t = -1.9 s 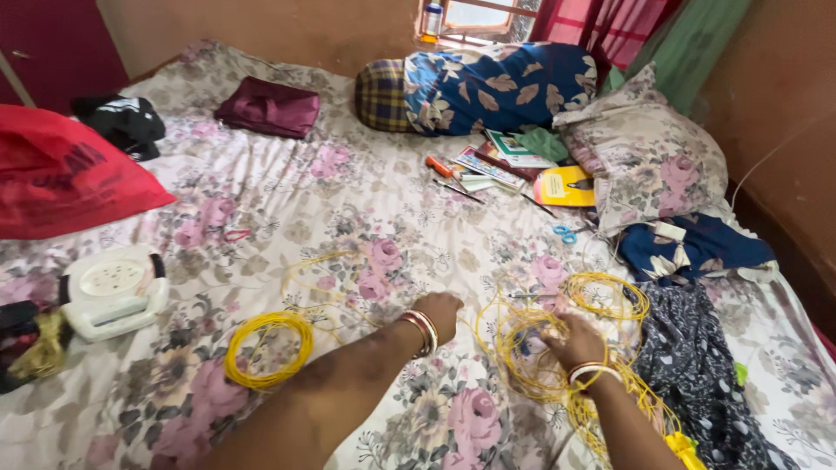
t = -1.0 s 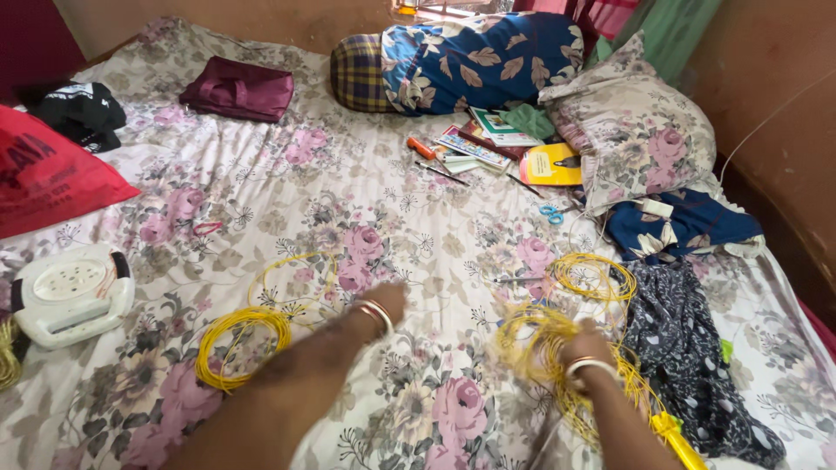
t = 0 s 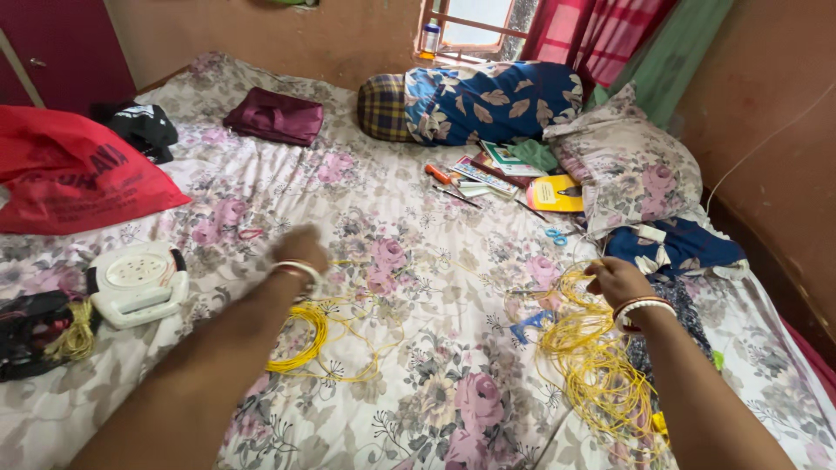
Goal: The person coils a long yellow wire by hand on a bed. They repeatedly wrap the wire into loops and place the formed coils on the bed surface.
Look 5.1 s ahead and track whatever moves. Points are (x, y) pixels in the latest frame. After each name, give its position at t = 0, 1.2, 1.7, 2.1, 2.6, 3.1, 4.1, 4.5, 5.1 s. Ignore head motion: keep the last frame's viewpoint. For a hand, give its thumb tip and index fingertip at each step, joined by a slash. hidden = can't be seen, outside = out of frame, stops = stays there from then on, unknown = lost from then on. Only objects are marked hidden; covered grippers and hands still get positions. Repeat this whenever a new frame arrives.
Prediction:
tangled bundle of yellow wire: (594, 363) (591, 366) (591, 366) (591, 366) (597, 378) (577, 365) (590, 352) (602, 350) (600, 355)
left hand: (320, 253)/(316, 241) (429, 279)/(425, 241) (482, 315)/(487, 285) (482, 308)/(475, 307) (335, 214)/(334, 217) (346, 242)/(344, 247) (446, 349)/(446, 348) (354, 222)/(359, 226) (367, 252)/(367, 255)
right hand: (595, 266)/(587, 274) (498, 331)/(499, 326) (486, 327)/(484, 318) (484, 330)/(496, 326) (629, 346)/(660, 331) (562, 310)/(566, 306) (534, 318)/(530, 324) (658, 316)/(651, 316) (623, 299)/(639, 293)

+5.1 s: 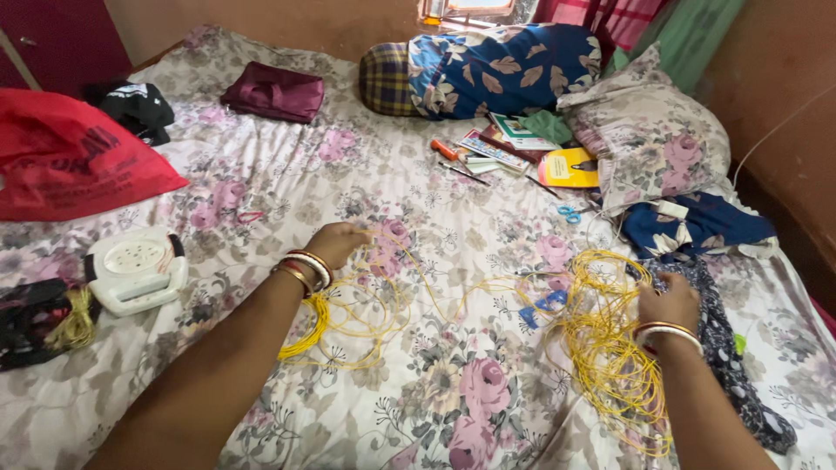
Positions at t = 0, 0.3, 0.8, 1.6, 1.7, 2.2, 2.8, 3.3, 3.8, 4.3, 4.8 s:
tangled bundle of yellow wire: (614, 352) (586, 379) stops
left hand: (366, 237)/(368, 240) (376, 255)/(372, 259) (308, 234)/(309, 244) (386, 259)/(383, 250) (424, 278)/(429, 272) (449, 383)/(443, 359) (305, 237)/(313, 238) (296, 244)/(306, 243) (274, 257)/(281, 252) (277, 322)/(253, 327) (269, 323)/(262, 326)
right hand: (640, 284)/(657, 278) (521, 293)/(525, 281) (520, 290)/(519, 292) (540, 239)/(520, 284) (531, 238)/(522, 285) (577, 234)/(570, 259) (649, 280)/(664, 281) (625, 317)/(655, 310) (451, 305)/(457, 278) (336, 362)/(354, 350) (430, 298)/(427, 300)

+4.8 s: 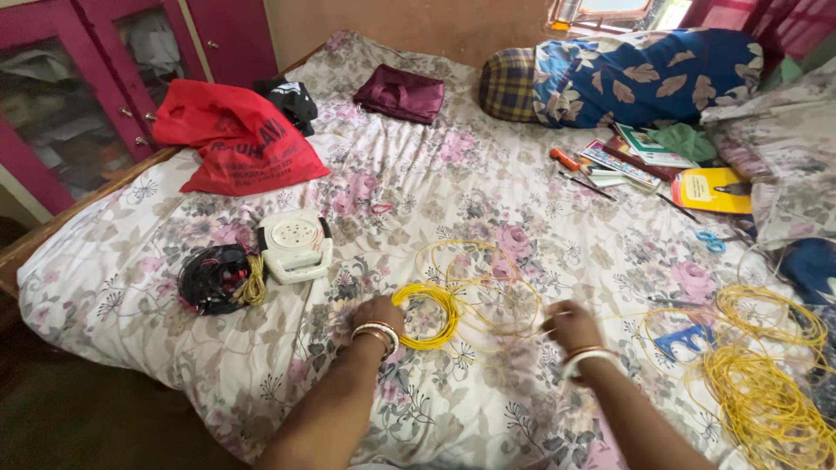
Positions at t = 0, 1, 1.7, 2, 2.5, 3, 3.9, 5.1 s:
coil of yellow wire: (423, 316) (469, 249) (541, 210) (534, 207) (492, 237) (478, 262) (529, 268) (566, 292)
left hand: (397, 308)/(387, 309) (468, 206)/(451, 207) (501, 140)/(488, 160) (500, 139)/(483, 163) (484, 177)/(469, 198) (482, 203)/(454, 220) (533, 192)/(498, 220) (512, 208)/(501, 241)
right hand: (555, 310)/(549, 312) (560, 233)/(561, 217) (573, 215)/(572, 215) (598, 197)/(597, 203) (690, 159)/(689, 169) (738, 191)/(728, 195) (559, 197)/(538, 191) (602, 226)/(579, 251)

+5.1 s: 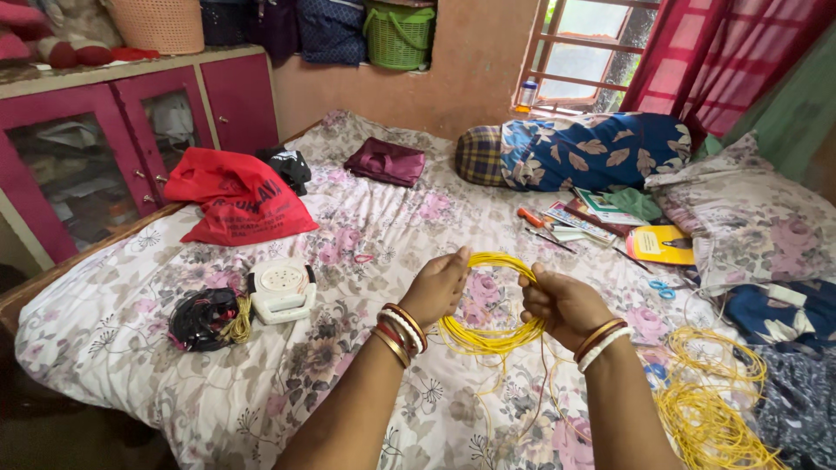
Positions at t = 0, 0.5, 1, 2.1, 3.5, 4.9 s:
coil of yellow wire: (492, 303) (500, 311) (492, 325) (496, 303) (497, 293) (494, 305)
left hand: (465, 250)/(457, 277) (468, 260)/(478, 294) (500, 272)/(484, 296) (474, 263)/(471, 289) (487, 247)/(480, 257) (491, 257)/(483, 273)
right hand: (536, 264)/(521, 285) (529, 266)/(527, 287) (508, 268)/(506, 295) (550, 249)/(539, 292) (537, 253)/(521, 275) (527, 264)/(518, 287)

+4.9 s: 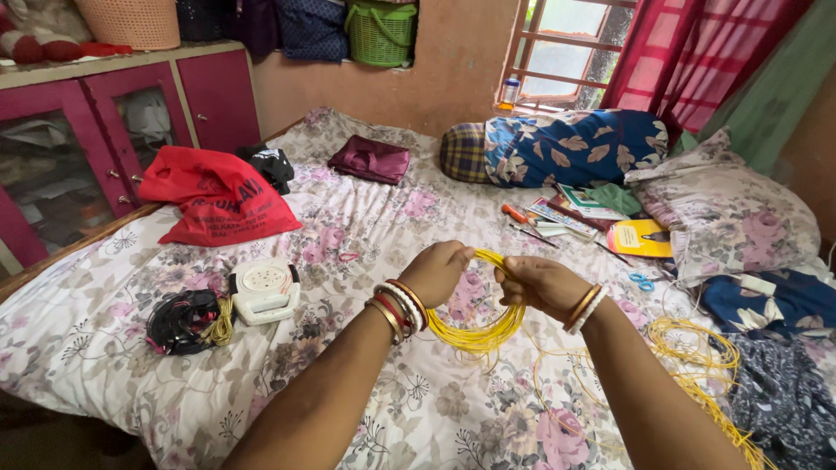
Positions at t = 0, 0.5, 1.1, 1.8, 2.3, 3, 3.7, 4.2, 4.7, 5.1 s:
coil of yellow wire: (475, 300) (475, 292) (481, 305) (480, 323) (473, 300) (474, 296) (477, 337) (474, 332) (468, 308) (472, 309)
left hand: (471, 252)/(464, 269) (452, 248)/(452, 270) (458, 261)/(468, 285) (472, 271)/(475, 286) (446, 254)/(449, 276) (439, 253)/(446, 275) (478, 297)/(474, 303) (461, 282)/(461, 287) (444, 263)/(442, 276) (448, 270)/(451, 282)
right hand: (507, 259)/(499, 281) (512, 256)/(499, 272) (498, 262)/(496, 281) (493, 274)/(484, 291) (511, 278)/(491, 290) (517, 263)/(507, 284) (484, 289)/(483, 308) (481, 280)/(477, 303) (504, 274)/(488, 291) (508, 274)/(500, 293)

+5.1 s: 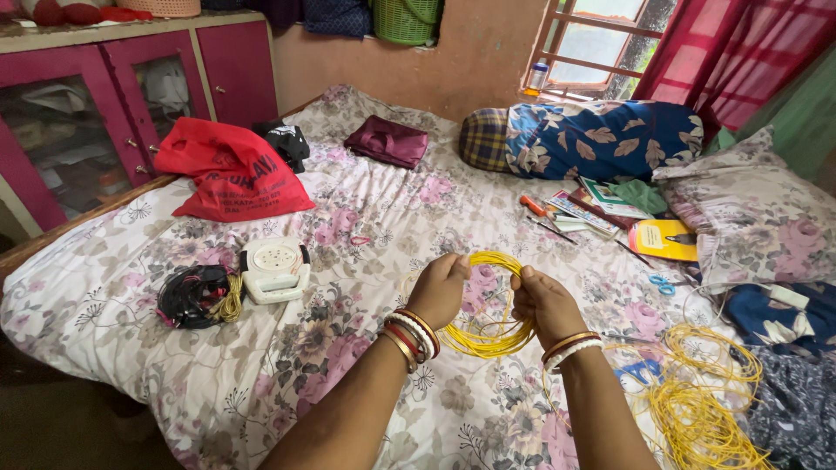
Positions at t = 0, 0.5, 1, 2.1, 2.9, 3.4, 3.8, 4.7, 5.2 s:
left hand: (465, 261)/(466, 273) (489, 273)/(481, 276) (482, 264)/(475, 272) (484, 264)/(473, 256) (464, 268)/(461, 270) (462, 264)/(463, 263) (478, 278)/(472, 272) (466, 275)/(468, 274) (471, 273)/(471, 270)
right hand: (527, 268)/(517, 288) (512, 271)/(508, 294) (500, 260)/(499, 288) (506, 272)/(500, 292) (501, 269)/(490, 290) (517, 269)/(499, 286) (510, 278)/(503, 296) (512, 278)/(500, 298) (515, 274)/(511, 294)

